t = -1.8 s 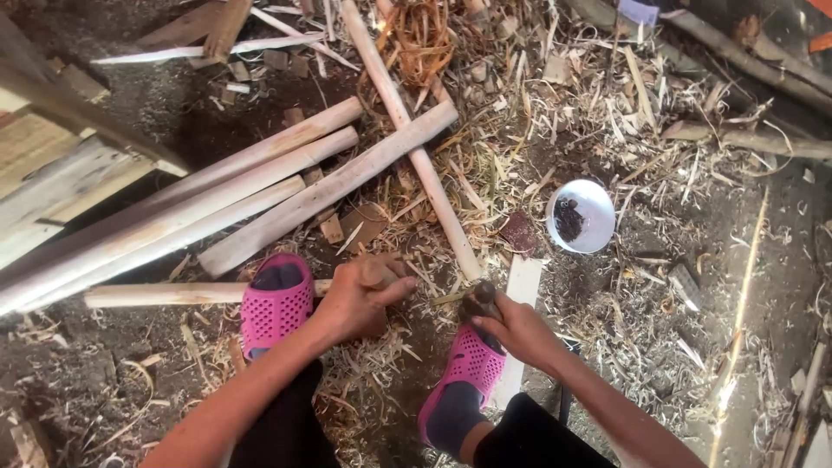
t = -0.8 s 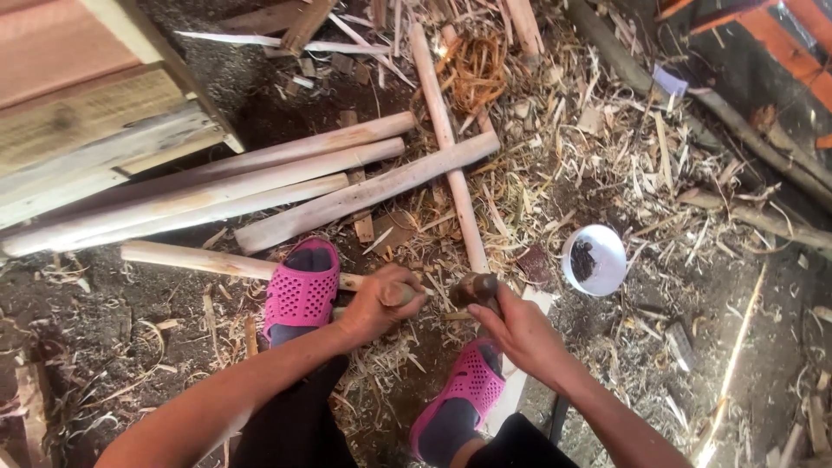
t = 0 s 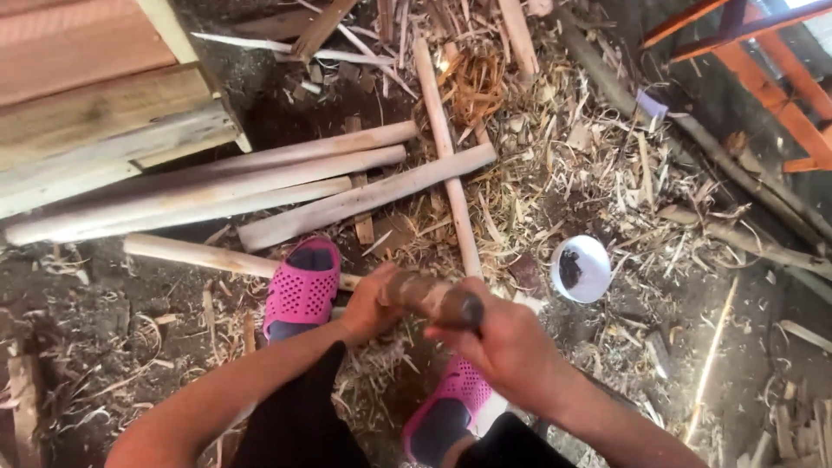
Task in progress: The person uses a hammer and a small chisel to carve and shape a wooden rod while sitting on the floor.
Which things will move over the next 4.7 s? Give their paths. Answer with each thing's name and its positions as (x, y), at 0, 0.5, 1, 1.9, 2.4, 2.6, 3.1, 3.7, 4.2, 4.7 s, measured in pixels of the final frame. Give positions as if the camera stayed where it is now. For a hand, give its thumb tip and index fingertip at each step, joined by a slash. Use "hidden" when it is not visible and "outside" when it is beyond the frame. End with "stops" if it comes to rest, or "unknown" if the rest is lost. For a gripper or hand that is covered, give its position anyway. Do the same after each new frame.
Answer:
ball-peen hammer with wooden handle: (478, 325) (472, 304) (471, 319) (473, 309) (486, 309) (495, 340) (480, 313) (499, 343) (488, 338) (503, 338)
small chisel with wooden handle: (390, 289) (397, 299) (401, 297) (407, 294) (404, 301) (404, 305) (400, 276) (387, 275) (395, 274) (374, 265)
left hand: (410, 310)/(417, 283) (418, 310)/(418, 293) (425, 311)/(439, 291) (423, 313)/(422, 304) (423, 304)/(417, 299) (420, 310)/(422, 300) (421, 291)/(407, 302) (394, 258)/(385, 258) (415, 289)/(411, 265) (398, 258)/(385, 258)
right hand: (436, 328)/(448, 320) (455, 314)/(454, 301) (439, 333)/(451, 318) (452, 319)/(458, 306) (473, 321)/(474, 309) (467, 344)/(474, 339) (455, 325)/(465, 312) (470, 324)/(473, 323) (470, 320)/(472, 313) (487, 305)/(490, 316)

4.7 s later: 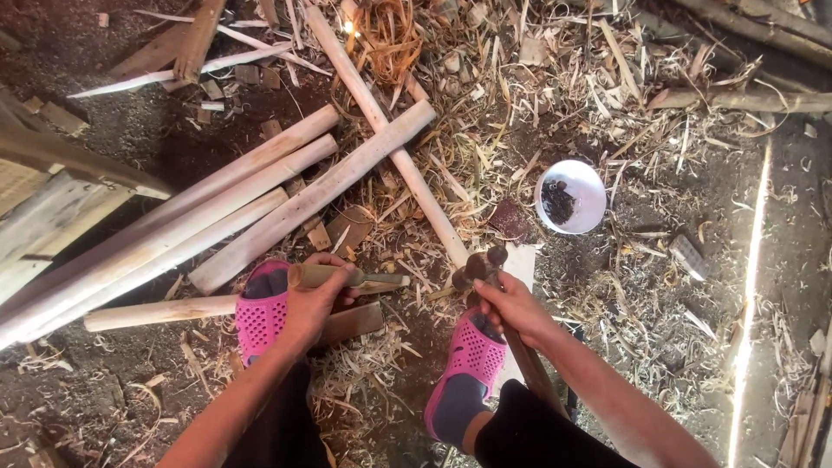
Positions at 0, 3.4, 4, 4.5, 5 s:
ball-peen hammer with wooden handle: (502, 309) (442, 301) (466, 293) (434, 337) (448, 314)
left hand: (357, 263)/(348, 265) (412, 309)/(400, 278) (401, 294)/(391, 280) (402, 268)/(405, 269) (404, 302)/(400, 287)
right hand: (476, 281)/(484, 290) (406, 281)/(400, 280) (408, 289)/(403, 265) (400, 294)/(373, 274) (403, 309)/(395, 293)

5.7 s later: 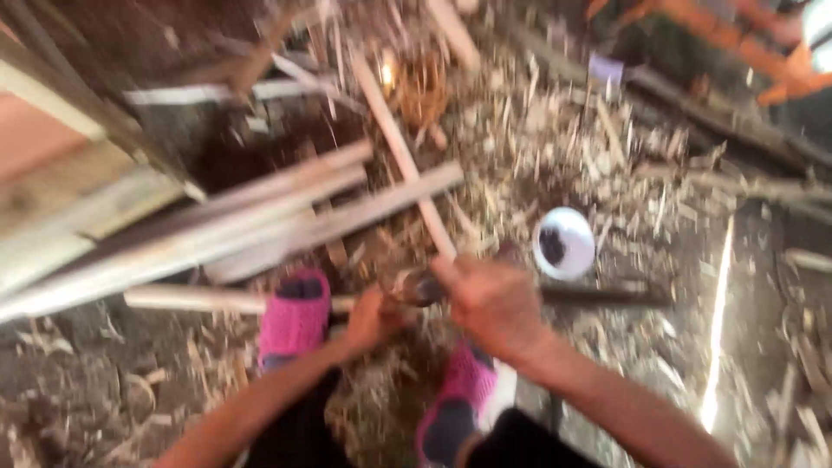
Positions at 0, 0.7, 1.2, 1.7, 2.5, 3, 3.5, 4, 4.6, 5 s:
ball-peen hammer with wooden handle: (487, 291) (472, 309) (473, 308) (477, 311) (490, 341) (478, 347) (668, 396) outside (583, 435) (523, 381)
small chisel with wooden handle: hidden hidden hidden hidden (375, 297) (385, 300) (401, 271) (518, 227) (420, 285) (407, 290)
left hand: (419, 325)/(406, 304) (411, 320)/(410, 303) (402, 295)/(414, 302) (425, 325)/(414, 288) (400, 293)/(389, 289) (411, 298)/(398, 293) (420, 293)/(400, 290) (499, 250)/(505, 234) (429, 294)/(417, 297) (425, 295)/(414, 301)
right hand: (449, 283)/(442, 278) (436, 299)/(431, 290) (443, 297)/(427, 282) (437, 294)/(429, 280) (480, 358)/(486, 357) (471, 364)/(474, 351) (649, 404)/(647, 391) outside (639, 411)/(600, 404) (518, 366)/(510, 380)

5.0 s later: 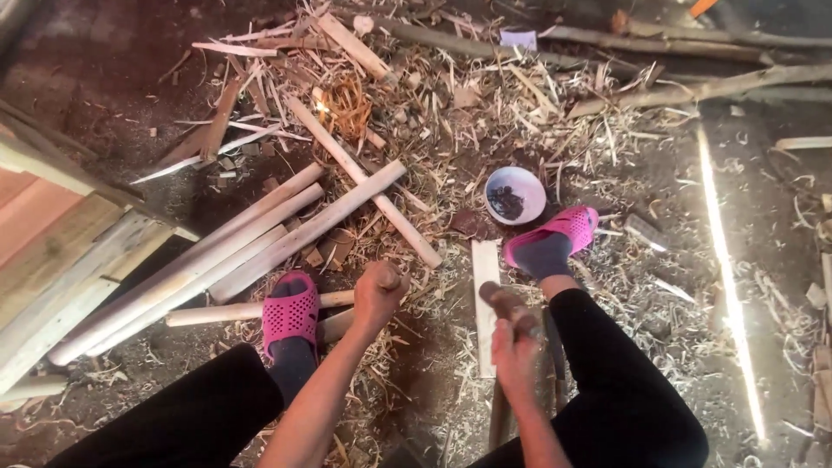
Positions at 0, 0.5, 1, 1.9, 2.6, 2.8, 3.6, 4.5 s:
ball-peen hammer with wooden handle: (510, 335) (492, 341) (432, 297) (403, 270) (419, 289) (419, 283) (427, 307) (442, 308)
left hand: (404, 279)/(395, 284) (402, 277)/(390, 288) (405, 285)/(396, 282) (414, 297)/(401, 279) stops
right hand: (502, 324)/(497, 338) (481, 323)/(475, 329) (412, 303)/(424, 305) (360, 274)/(390, 264) (356, 287)/(383, 268) (364, 278)/(385, 268) (371, 300)/(397, 292) (391, 302)/(405, 288)

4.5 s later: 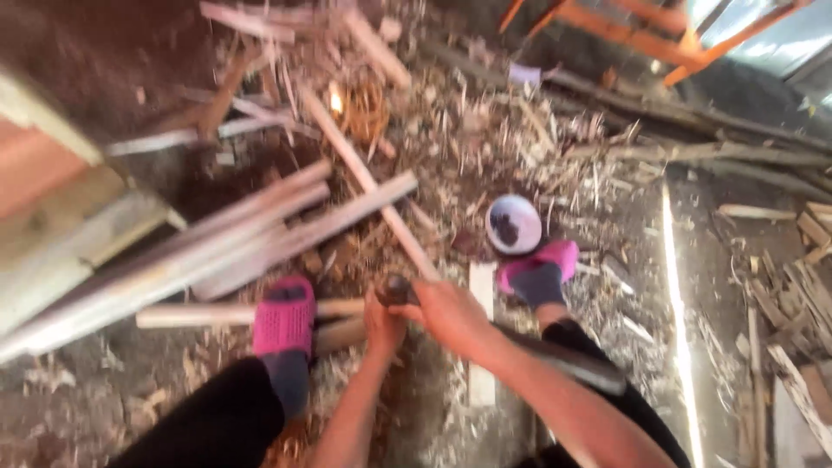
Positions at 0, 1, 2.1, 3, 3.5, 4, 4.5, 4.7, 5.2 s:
ball-peen hammer with wooden handle: (455, 319) (517, 335) (561, 344) (553, 336) (549, 341) (556, 343) (559, 341) (554, 340) (575, 313)
small chisel with wooden handle: hidden (327, 266) (364, 289) (370, 304) (376, 308) (376, 297) (382, 265) (382, 276) (392, 290)
left hand: (398, 292)/(384, 285) (357, 270)/(342, 268) (355, 302)/(347, 295) (361, 314)/(362, 299) (358, 311)/(357, 308) (378, 304)/(366, 298) (406, 261)/(398, 270) (405, 263)/(396, 272) (411, 282)/(401, 284)
right hand: (402, 310)/(415, 294) (507, 303)/(500, 322) (560, 313)/(555, 331) (544, 309)/(544, 325) (541, 313)/(540, 327) (545, 314)/(545, 328) (551, 311)/(552, 328) (545, 311)/(546, 327) (554, 312)/(559, 314)

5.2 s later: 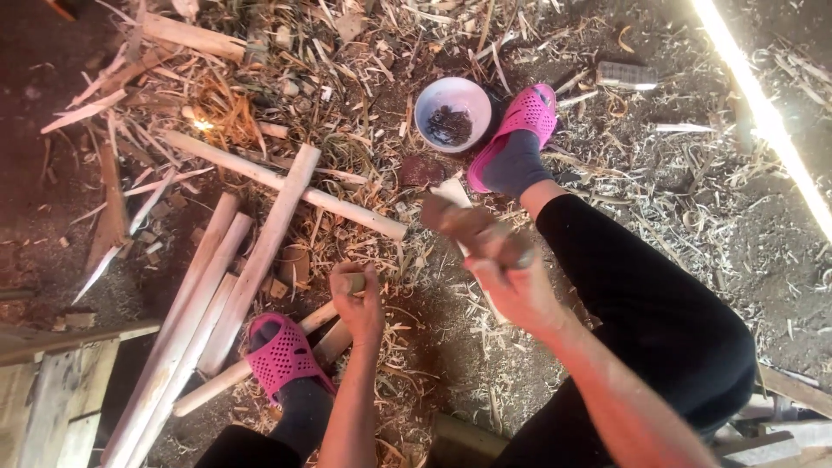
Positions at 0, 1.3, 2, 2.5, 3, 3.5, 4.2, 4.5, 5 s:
ball-peen hammer with wooden handle: (494, 250) (336, 295) (397, 273) (378, 258) (352, 263) (353, 269) (366, 271) (377, 244) (411, 235)
small chisel with wooden handle: (354, 282) hidden (387, 247) (392, 240) (377, 247) (376, 252) (376, 257) (345, 253) (362, 253)
left hand: (370, 263)/(361, 270) (390, 260)/(382, 265) (401, 251)/(385, 253) (407, 245)/(391, 246) (391, 250)/(377, 255) (388, 246)/(375, 257) (396, 246)/(379, 250) (358, 235)/(349, 244) (374, 235)/(364, 248)
right hand: (470, 261)/(470, 264) (328, 309)/(333, 293) (379, 276)/(397, 281) (361, 276)/(385, 261) (332, 283)/(357, 267) (331, 296)/(360, 269) (343, 292)/(364, 265) (362, 264)/(376, 246) (395, 250)/(413, 238)

